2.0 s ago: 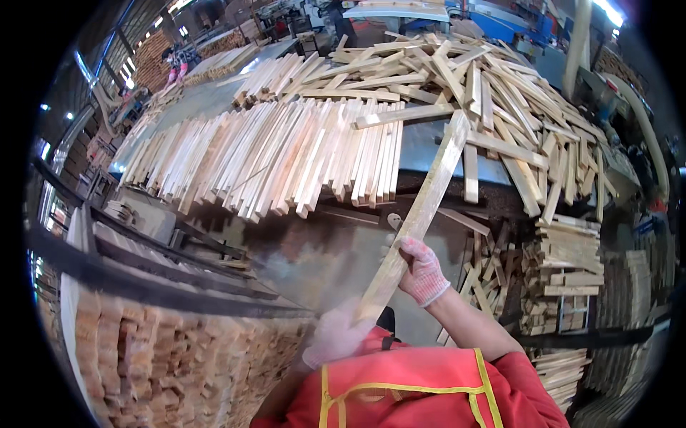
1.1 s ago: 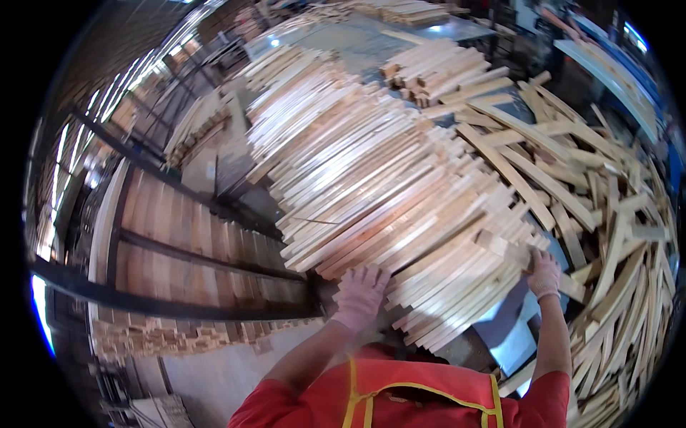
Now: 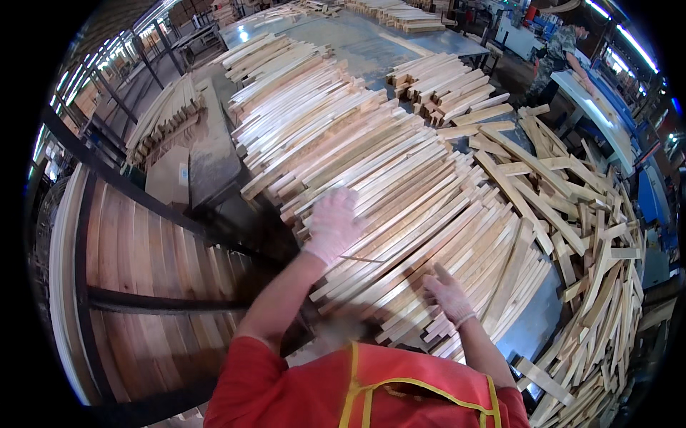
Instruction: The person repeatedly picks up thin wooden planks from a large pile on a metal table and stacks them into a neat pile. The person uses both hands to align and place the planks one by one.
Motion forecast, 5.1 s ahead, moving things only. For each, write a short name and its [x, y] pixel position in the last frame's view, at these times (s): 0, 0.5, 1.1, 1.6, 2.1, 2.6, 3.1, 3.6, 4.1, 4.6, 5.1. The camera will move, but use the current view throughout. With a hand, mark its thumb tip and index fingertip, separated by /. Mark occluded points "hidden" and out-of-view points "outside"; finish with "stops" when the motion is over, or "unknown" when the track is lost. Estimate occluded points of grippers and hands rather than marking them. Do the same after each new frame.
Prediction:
bundle of thin wooden planks: [386, 223] [380, 214] [370, 213] [302, 112] [296, 107] stops
large bundle of thin wooden planks: [450, 273] [450, 273] [450, 273] [450, 273] [450, 273] [450, 273] [408, 261] [413, 260] [398, 259] [395, 266] [400, 276]
left hand: [362, 219]/[353, 193] [355, 182]/[336, 174] [349, 189]/[348, 170] [268, 93]/[264, 104] [260, 117]/[249, 101] [303, 231]/[305, 227] [352, 299]/[346, 290] [396, 246]/[379, 239] [376, 243]/[377, 236] [365, 248]/[367, 237] [353, 257]/[359, 243]
right hand: [425, 277]/[430, 271] [415, 255]/[413, 258] [410, 260]/[413, 260] [327, 113]/[339, 113] [403, 190]/[412, 175] [438, 292]/[461, 302] [476, 296]/[495, 293] [477, 297]/[488, 303] [450, 312]/[459, 317] [441, 330]/[452, 331] [440, 340]/[447, 343]

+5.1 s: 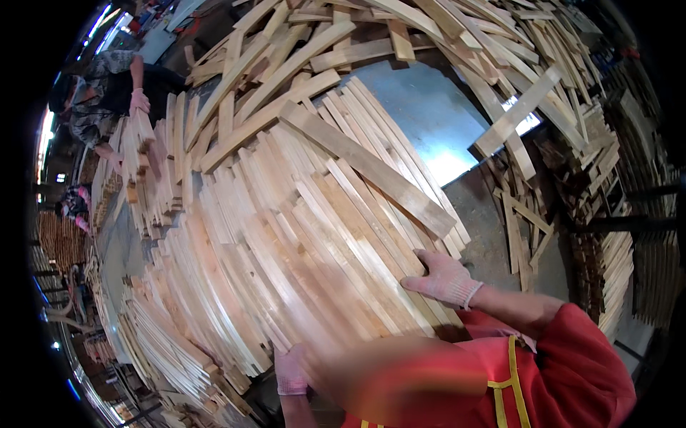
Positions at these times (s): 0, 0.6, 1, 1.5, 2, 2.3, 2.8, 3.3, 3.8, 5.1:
large bundle of thin wooden planks: [338, 267] [360, 189] [636, 133] [662, 262] [653, 293] [634, 262] [628, 254] [628, 254] hidden hidden
left hand: [298, 344]/[287, 330] [345, 328]/[316, 298] [626, 242]/[604, 191] [650, 256]/[655, 223] [646, 287]/[647, 260] [625, 255]/[619, 239] [587, 300]/[580, 286] [548, 333]/[536, 323] [495, 352]/[483, 348] [325, 323]/[330, 318]
right hand: [406, 284]/[419, 257] [489, 264]/[491, 208] [638, 273]/[643, 246] [640, 322]/[636, 321] [628, 336]/[627, 336] [623, 298]/[621, 295] [584, 338]/[581, 338] [597, 270]/[594, 266] [505, 234]/[489, 198] [441, 177]/[438, 159]

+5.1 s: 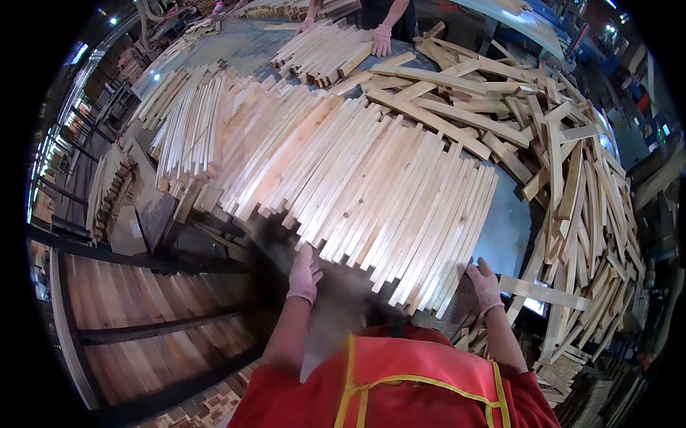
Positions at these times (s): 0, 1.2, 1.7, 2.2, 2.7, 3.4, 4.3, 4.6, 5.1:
bundle of thin wooden planks: [407, 214] [433, 224] [413, 161] [350, 69] [329, 56] stops
bundle of thin wooden planks: [316, 166] [316, 166] [316, 166] [316, 166] [316, 166] [337, 161] [371, 185] [372, 180] [359, 88]
flat wooden plank: [429, 121] [429, 121] [429, 121] [429, 121] [429, 121] [405, 112] [404, 181] hidden hidden
flat wooden plank: [427, 77] [427, 77] [427, 77] [416, 76] [405, 75] [421, 114] [411, 174] hidden hidden
left hand: [306, 248]/[308, 251] [384, 256]/[371, 227] [370, 205]/[352, 177] [303, 58]/[308, 64] [326, 78]/[318, 67] [358, 195]/[345, 176] [318, 220]/[302, 213] [341, 205]/[323, 188] [326, 115]/[315, 97]
right hand: [465, 267]/[473, 259] [477, 244]/[481, 241] [472, 189]/[473, 178] [396, 46]/[393, 48] [429, 92]/[429, 77] [446, 141]/[449, 117] [410, 187]/[417, 183] [401, 197]/[407, 196] [387, 102]/[394, 102]

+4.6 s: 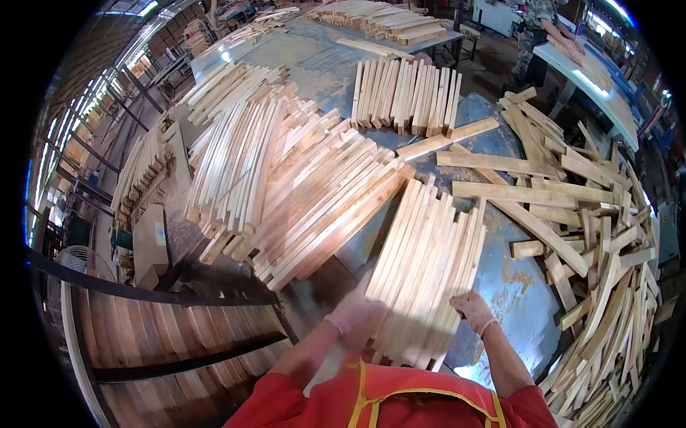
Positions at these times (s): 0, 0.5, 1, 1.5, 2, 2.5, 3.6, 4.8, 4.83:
bundle of thin wooden planks: [423, 273] [440, 172] [407, 93] [405, 87] stops
orange-tinted wooden plank: [448, 138] [448, 138] [448, 138] [461, 132] [457, 136] [394, 212] [361, 222] hidden hidden
tan wooden plank: hidden hidden hidden [523, 215] [519, 268] [417, 236] [369, 226] hidden hidden
long tan wooden plank: [498, 164] [498, 164] [498, 164] [498, 164] [498, 164] [498, 164] [447, 215] [363, 229] [363, 229]
yellowish wooden plank: [514, 194] [514, 194] [514, 194] [514, 194] [514, 194] [514, 194] [504, 235] [373, 234] [373, 234]
left hand: [385, 304]/[370, 272] [395, 201]/[385, 166] [388, 77]/[379, 73] [422, 162]/[425, 147] [438, 148]/[444, 145] [363, 275]/[364, 254] [401, 271]/[397, 241] [335, 243]/[335, 213] [333, 243]/[333, 213]
right hand: [448, 301]/[453, 298] [468, 200]/[472, 195] [428, 95]/[432, 101] [498, 222]/[514, 205] [502, 276]/[505, 261] [419, 224]/[426, 232] [507, 252]/[514, 226] [385, 187]/[390, 183] [393, 177]/[399, 175]

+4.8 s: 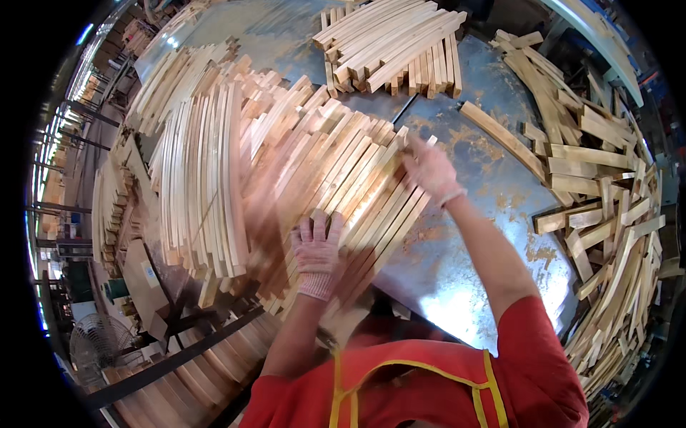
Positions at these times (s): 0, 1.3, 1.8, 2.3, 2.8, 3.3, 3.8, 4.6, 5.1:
golden wooden plank: [362, 203] [421, 205] [394, 244] [393, 216] [381, 231] [381, 231] [381, 231] hidden hidden
light brown wooden plank: [514, 148] [514, 148] [514, 148] [514, 148] [514, 148] [481, 210] [477, 246] [375, 227] [380, 221]
pale yellow wooden plank: hidden hidden hidden [610, 167] [614, 166] [601, 212] [570, 251] [558, 242] [408, 226]
left hand: [342, 249]/[335, 216] [430, 219]/[414, 194] [345, 238]/[341, 203] [350, 252]/[344, 215] [406, 280]/[396, 251] [411, 279]/[407, 250] [414, 280]/[414, 249] [350, 274]/[344, 246] [390, 305]/[386, 276]
right hand: [402, 158]/[407, 151] [445, 233]/[413, 216] [414, 207]/[403, 206] [420, 248]/[416, 233] [563, 149]/[571, 142] [534, 239]/[546, 233] [495, 276]/[508, 250] [541, 271]/[562, 257] [385, 270]/[405, 236]

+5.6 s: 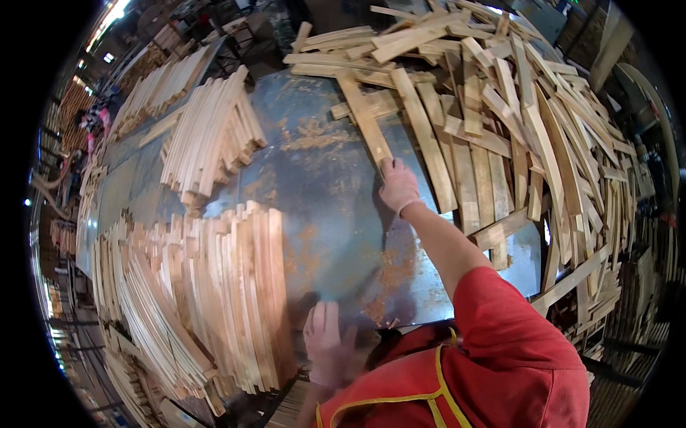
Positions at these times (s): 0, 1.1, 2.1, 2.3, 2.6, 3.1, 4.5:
tan wooden plank: [367, 123] [345, 267] [276, 298] [283, 297] stops
pale wooden plank: [426, 139] [426, 139] [426, 139] [426, 139] [426, 139] [382, 150] [350, 163]
brownish wooden plank: hidden hidden hidden [462, 184] [462, 184] [400, 204] [373, 202]
yellowish wooden plank: hidden hidden hidden [483, 186] [480, 175] [427, 198] [395, 231]
left hand: [352, 330]/[333, 305] [370, 344]/[354, 318] [288, 366]/[269, 356] [282, 352]/[256, 339] [312, 345]/[285, 326] [392, 296]/[363, 278] [376, 273]/[360, 248]
right hand: [384, 185]/[386, 164] [363, 309]/[359, 284] [297, 322]/[293, 297] [348, 271]/[351, 253] [466, 183]/[492, 161] [415, 222]/[441, 196] [387, 245]/[392, 232]

